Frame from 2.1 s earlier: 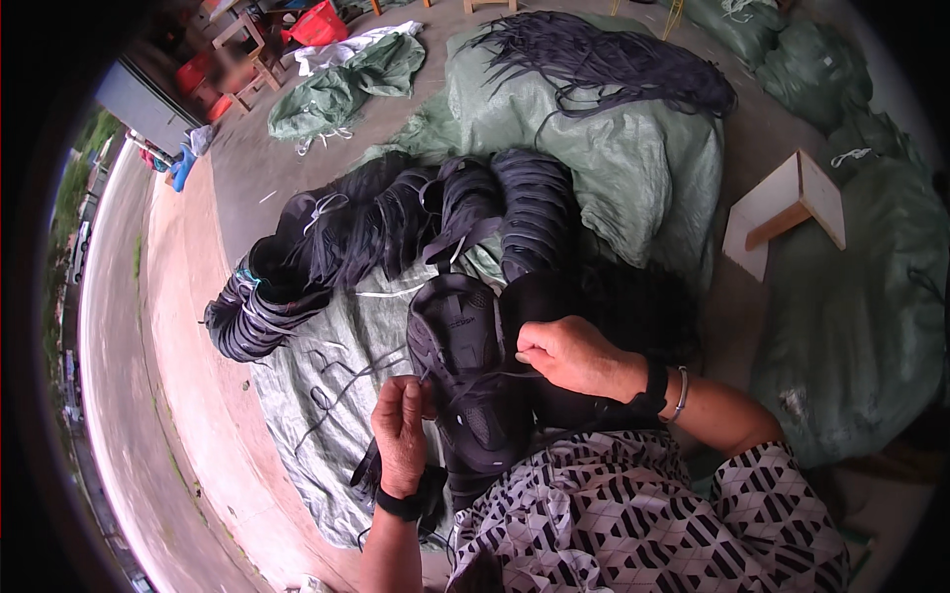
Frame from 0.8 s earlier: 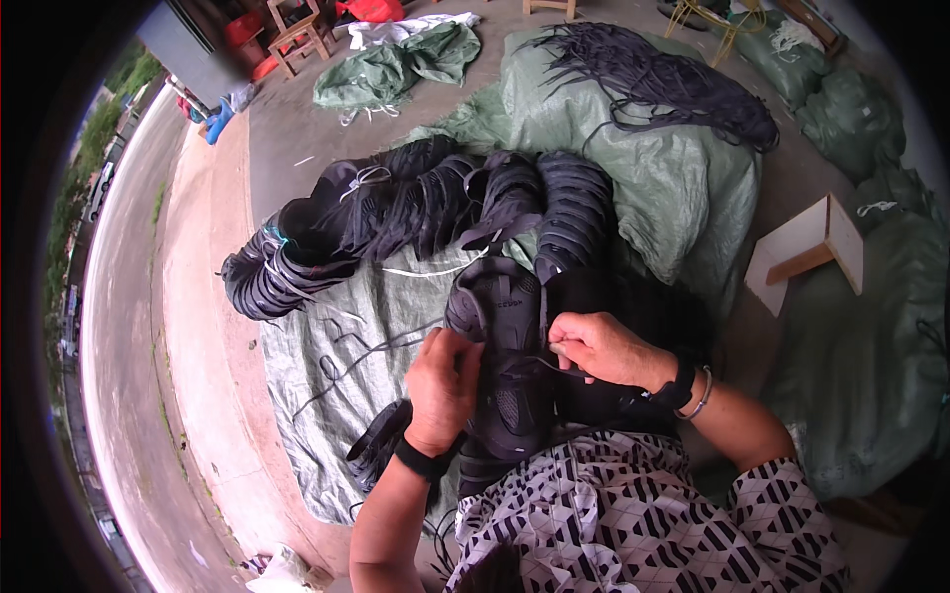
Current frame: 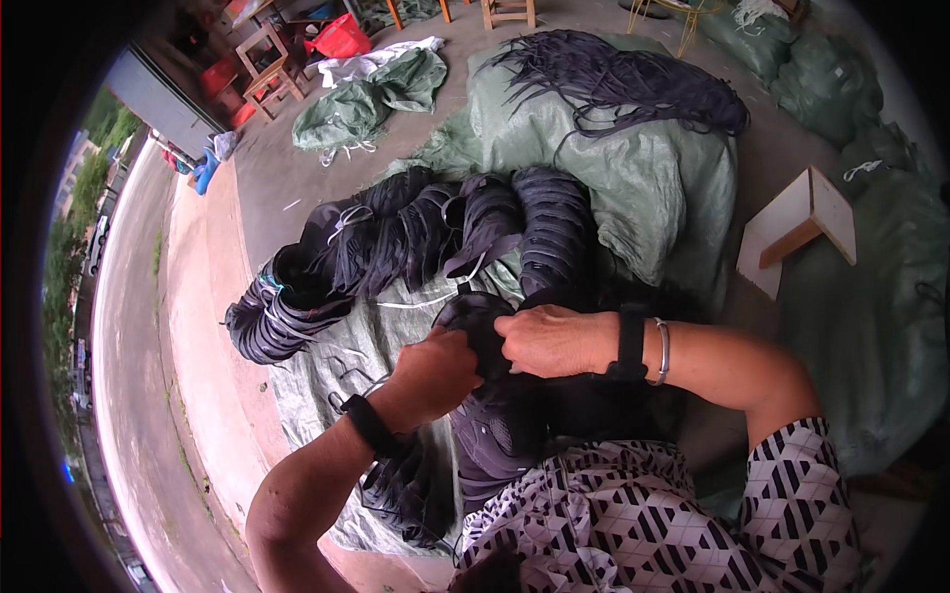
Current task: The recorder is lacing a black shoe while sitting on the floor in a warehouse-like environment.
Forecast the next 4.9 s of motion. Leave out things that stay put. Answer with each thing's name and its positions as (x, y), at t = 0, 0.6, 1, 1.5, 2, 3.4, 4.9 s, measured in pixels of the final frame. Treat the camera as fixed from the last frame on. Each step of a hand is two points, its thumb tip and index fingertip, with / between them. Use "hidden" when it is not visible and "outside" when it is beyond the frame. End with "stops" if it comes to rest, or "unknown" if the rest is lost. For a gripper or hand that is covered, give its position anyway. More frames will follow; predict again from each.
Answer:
dark flat shoelace: (493, 380) (486, 379) (489, 375) (519, 346) (500, 372) stops
left hand: (474, 379)/(458, 376) (466, 359)/(465, 358) (461, 356)/(462, 342) (461, 368)/(462, 362) (453, 365)/(456, 367) (474, 366)/(479, 348) (480, 360)/(485, 347)
right hand: (523, 369)/(530, 358) (526, 363)/(523, 359) (505, 356)/(513, 350) (527, 277)/(518, 292) (528, 329)/(518, 332) (531, 327)/(522, 328) (504, 353)/(510, 347)

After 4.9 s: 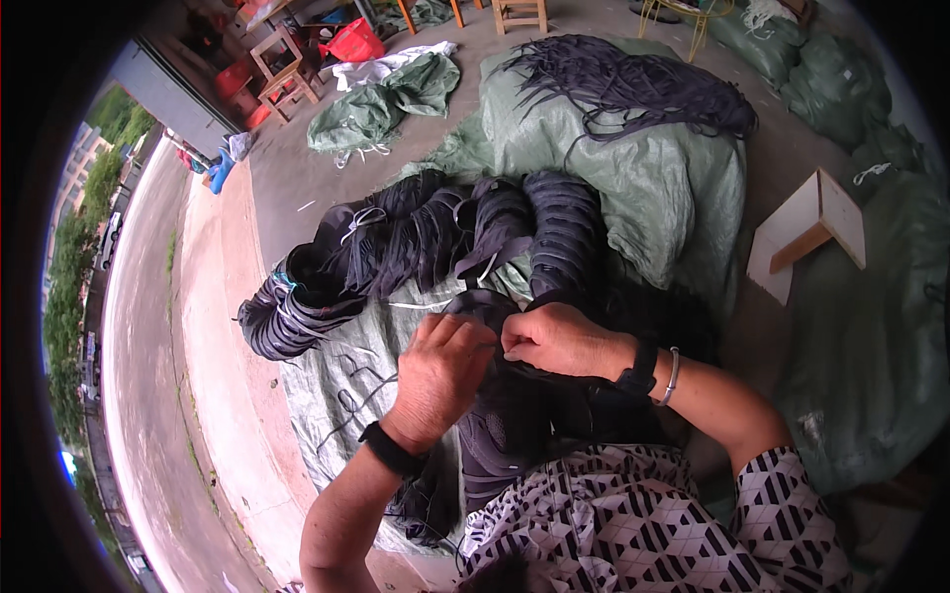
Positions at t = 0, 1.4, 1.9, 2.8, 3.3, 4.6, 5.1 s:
dark flat shoelace: (502, 368) (486, 373) (499, 374) (490, 378) (489, 374) (527, 370) (518, 355)
left hand: (485, 358)/(490, 346) (472, 366)/(470, 364) (487, 372)/(477, 365) (462, 376)/(459, 368) (463, 364)/(463, 364) (443, 356)/(437, 343) (449, 373)/(454, 366)
right hand: (509, 352)/(515, 347) (497, 355)/(503, 352) (500, 354)/(500, 362) (516, 388)/(530, 373) (507, 356)/(507, 349) (581, 389)/(599, 384) (592, 259)/(615, 305)

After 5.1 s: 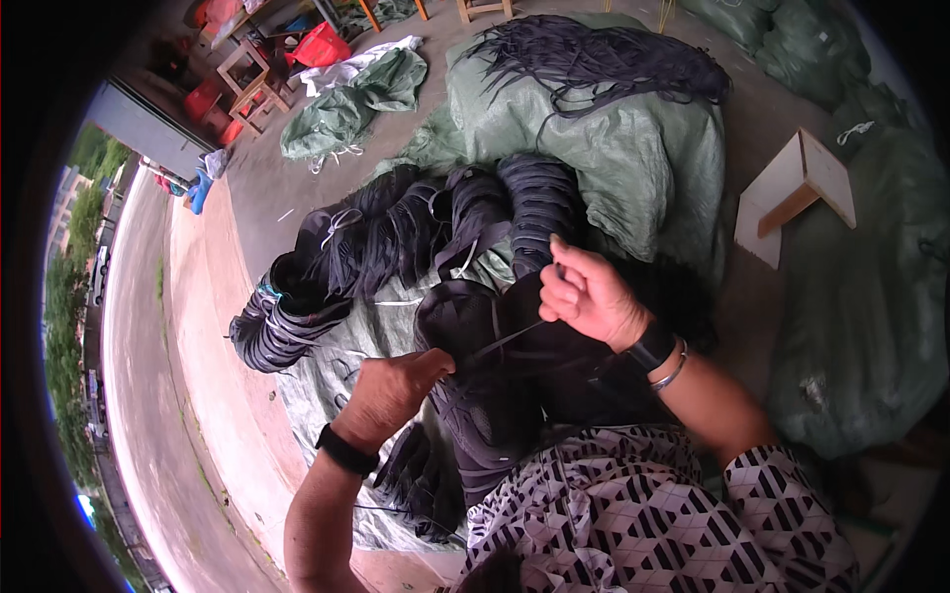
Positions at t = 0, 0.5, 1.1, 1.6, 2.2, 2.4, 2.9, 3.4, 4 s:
dark flat shoelace: (497, 344) (489, 353) (489, 360) (487, 350) (478, 371) (481, 370) (426, 361) (492, 355) (484, 360)
left hand: (430, 368)/(435, 360) (356, 389)/(363, 377) (467, 372)/(445, 375) (450, 370)/(435, 353) (431, 370)/(424, 372) (416, 362)/(419, 358) (279, 367)/(284, 359) (362, 401)/(366, 395) (420, 370)/(431, 370)
right hand: (565, 237)/(594, 284) (696, 237)/(690, 244) (523, 343)/(521, 331) (578, 299)/(583, 301) (509, 368)/(508, 355) (527, 363)/(529, 352) (524, 335)/(524, 323) (634, 312)/(632, 317) (526, 347)/(528, 344)

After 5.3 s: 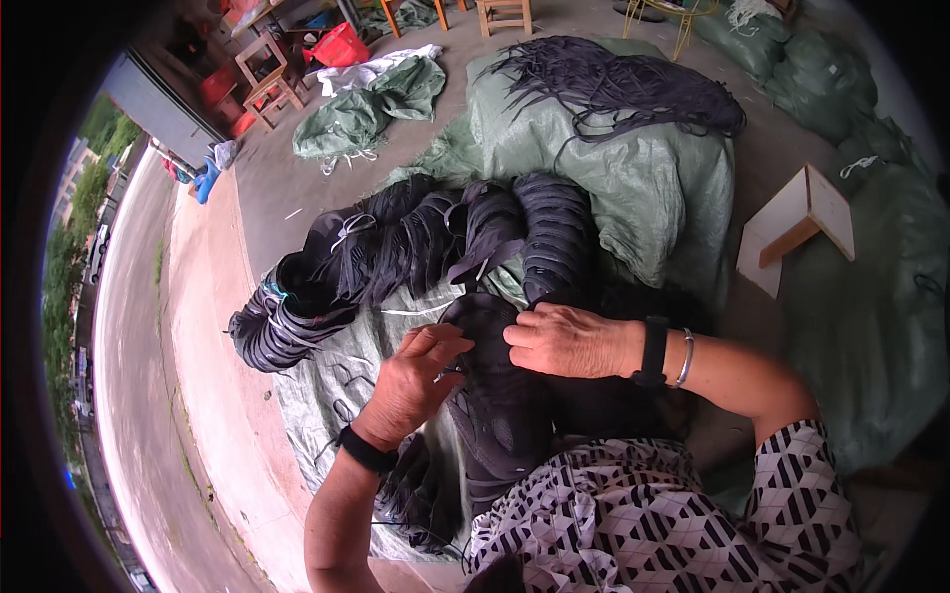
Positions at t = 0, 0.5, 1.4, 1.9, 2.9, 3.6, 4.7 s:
black shoe upper: (496, 385) (493, 386) (502, 407) (506, 399) (503, 383) (493, 403) (494, 389)
dark flat shoelace: (487, 377) (486, 377) (517, 367) (542, 253) (685, 266) (460, 381) (491, 333)
left hand: (457, 378)/(460, 356) (452, 391)/(454, 366) (500, 399)/(495, 384) (498, 375)/(502, 370) (484, 363)/(486, 337) (447, 389)/(443, 376) (458, 401)/(446, 394)
right hand: (538, 361)/(539, 357) (535, 361)/(533, 356) (527, 359)/(547, 360) (647, 74)/(588, 135) (914, 181)/(843, 201) (468, 374)/(468, 371) (569, 268)/(565, 294)

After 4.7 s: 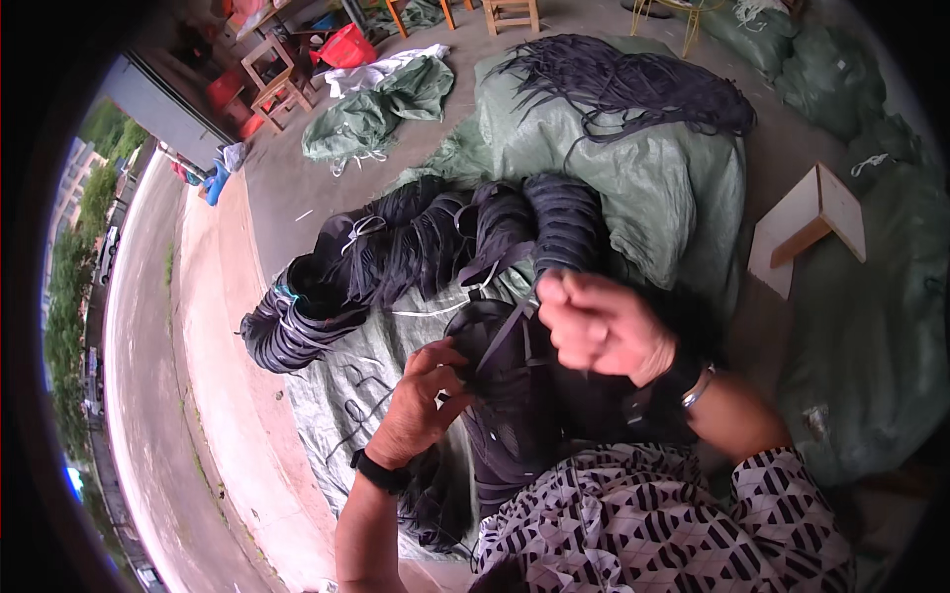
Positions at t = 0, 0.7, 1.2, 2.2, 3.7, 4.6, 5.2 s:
black shoe upper: (505, 391) (514, 414) (509, 415) (503, 386) (505, 389) stops
dark flat shoelace: (502, 338) (607, 338) (610, 379) (462, 372) (502, 375) stops
left hand: (469, 404)/(456, 397) (544, 385)/(560, 382) (573, 395)/(579, 377) (291, 384)/(298, 374) (467, 369)/(459, 373) (471, 373)/(469, 358) (498, 354)/(486, 355)

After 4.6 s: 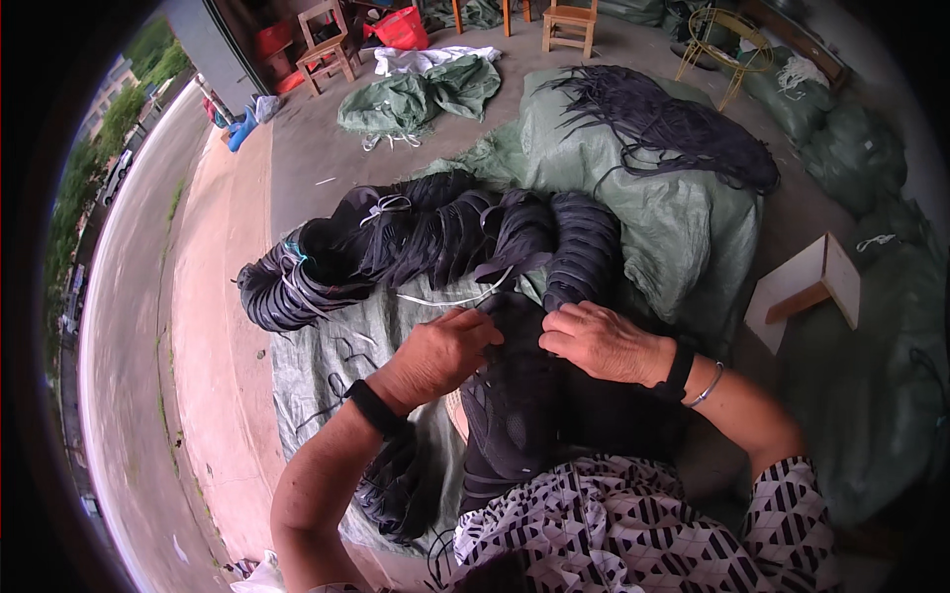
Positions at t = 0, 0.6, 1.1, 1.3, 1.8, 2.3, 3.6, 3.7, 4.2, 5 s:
dark flat shoelace: (512, 365) (514, 368) (500, 357) (518, 318) (548, 335) (486, 350) (511, 368) (514, 369) (529, 362) (517, 367)
left hand: (485, 362)/(488, 346) (517, 348)/(503, 348) (489, 332)/(498, 332) (486, 331)/(493, 322) (426, 316)/(446, 324) (349, 328)/(361, 325) (443, 341)/(450, 343) (461, 346)/(469, 356) (463, 348)/(465, 362) (479, 355)/(477, 369)
right hand: (562, 348)/(551, 342) (545, 369)/(551, 362) (493, 356)/(495, 360) (571, 259)/(559, 277) (701, 225)/(685, 239) (568, 324)/(568, 325) (555, 347)/(556, 347) (540, 350)/(546, 346) (581, 231)/(587, 233) (534, 331)/(543, 323)

